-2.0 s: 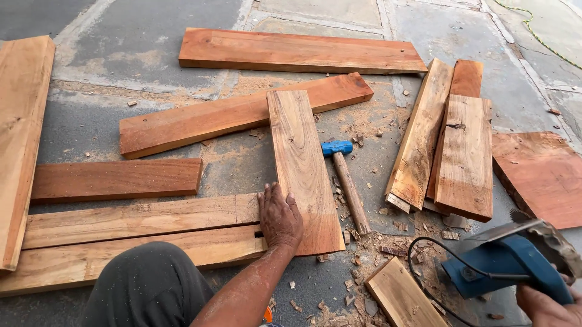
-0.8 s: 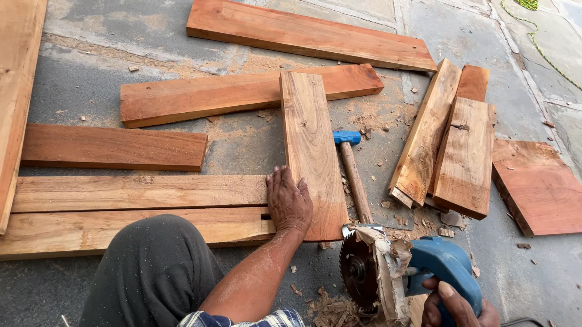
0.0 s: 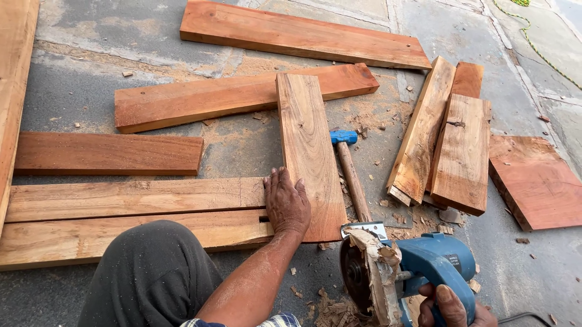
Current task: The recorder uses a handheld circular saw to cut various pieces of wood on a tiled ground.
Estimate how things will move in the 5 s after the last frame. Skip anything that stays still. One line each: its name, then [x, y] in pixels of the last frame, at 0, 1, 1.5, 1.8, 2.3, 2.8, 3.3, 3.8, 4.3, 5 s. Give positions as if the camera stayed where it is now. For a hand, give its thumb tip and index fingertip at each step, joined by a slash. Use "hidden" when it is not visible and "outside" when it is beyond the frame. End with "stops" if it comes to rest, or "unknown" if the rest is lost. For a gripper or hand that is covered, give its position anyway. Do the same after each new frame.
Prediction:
blue circular saw: [409, 271] [406, 268] [405, 266] [404, 264] [402, 262] [399, 259] [397, 254] [395, 249] [396, 253] [393, 248]
right hand: [443, 283]/[433, 291] [438, 281]/[428, 287] [433, 278]/[427, 291] [431, 276]/[425, 287] [427, 269]/[420, 282] [426, 263]/[416, 276] [424, 253]/[415, 269] [420, 246]/[412, 260] [425, 254]/[417, 268] [421, 247]/[414, 261]

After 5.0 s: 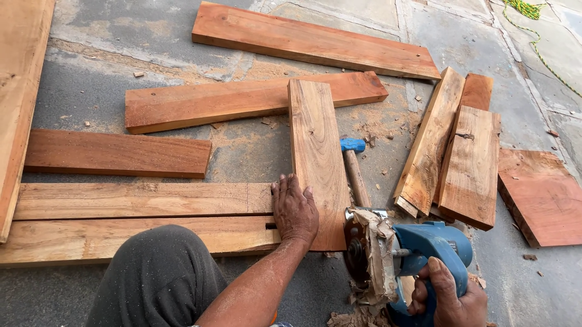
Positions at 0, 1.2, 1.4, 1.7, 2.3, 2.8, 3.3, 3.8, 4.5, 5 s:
blue circular saw: [405, 260] [402, 248] [401, 247] [399, 241] [394, 228] [393, 221] [391, 212] [389, 202] [385, 188] [382, 181]
right hand: [434, 260]/[426, 274] [428, 241]/[419, 259] [426, 239]/[418, 257] [423, 232]/[415, 249] [419, 219]/[410, 239] [417, 209]/[408, 229] [412, 200]/[404, 220] [409, 187]/[401, 207] [405, 171]/[398, 190] [402, 162]/[395, 181]

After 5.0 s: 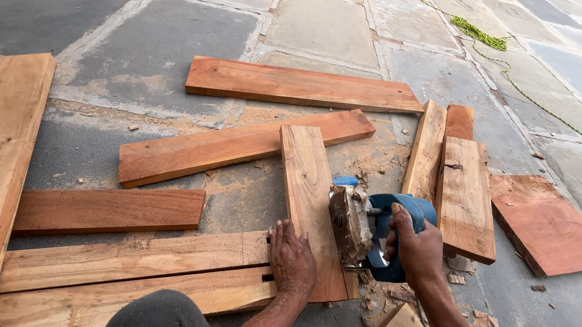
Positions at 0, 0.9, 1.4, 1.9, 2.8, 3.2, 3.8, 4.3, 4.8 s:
blue circular saw: [378, 228] [373, 208] [369, 198] [365, 190] [359, 176] [356, 170] [353, 160] [351, 154] [351, 147]
light brown wood plank with swirling grain: [311, 209] [312, 207] [312, 208] [311, 206] [310, 201] [310, 199] [311, 196] stops
right hand: [395, 209]/[391, 227] [388, 188]/[385, 206] [385, 180]/[381, 197] [380, 170]/[376, 187] [373, 156]/[371, 172] [371, 150]/[369, 165] [367, 139]/[366, 154] [366, 133]/[365, 148] [366, 126]/[365, 141]

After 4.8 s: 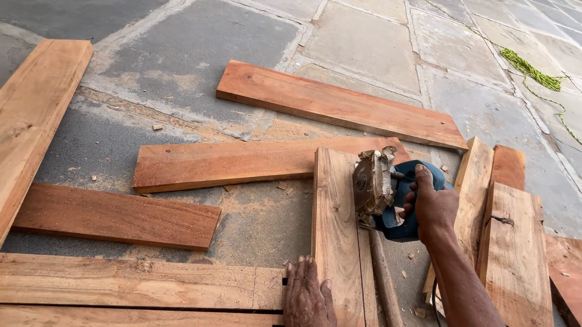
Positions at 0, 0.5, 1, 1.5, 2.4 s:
blue circular saw: [396, 191] [394, 181] [391, 172] [390, 165] [384, 150]
light brown wood plank with swirling grain: [341, 236] [341, 233] [341, 229] [341, 228] [341, 224]
right hand: [419, 169]/[414, 185] [418, 159]/[412, 175] [414, 149]/[410, 166] [413, 143]/[407, 159] [405, 126]/[400, 142]

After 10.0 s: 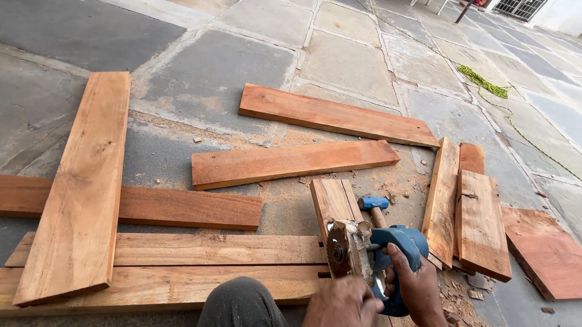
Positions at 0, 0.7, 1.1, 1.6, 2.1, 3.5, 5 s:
blue circular saw: [375, 257] [376, 259] [379, 259] [379, 258] [380, 261] [363, 213] [361, 214]
left hand: [382, 305]/[366, 303] [347, 219]/[347, 213] [347, 222]/[345, 217] [346, 218]/[341, 214] [361, 226]/[356, 213] [308, 186]/[301, 190] [348, 187]/[342, 190]
right hand: [392, 247]/[385, 255] [389, 244]/[387, 256] [388, 244]/[389, 262] [387, 244]/[390, 264] [389, 246]/[390, 263] [377, 198]/[373, 205] [368, 193]/[365, 204]

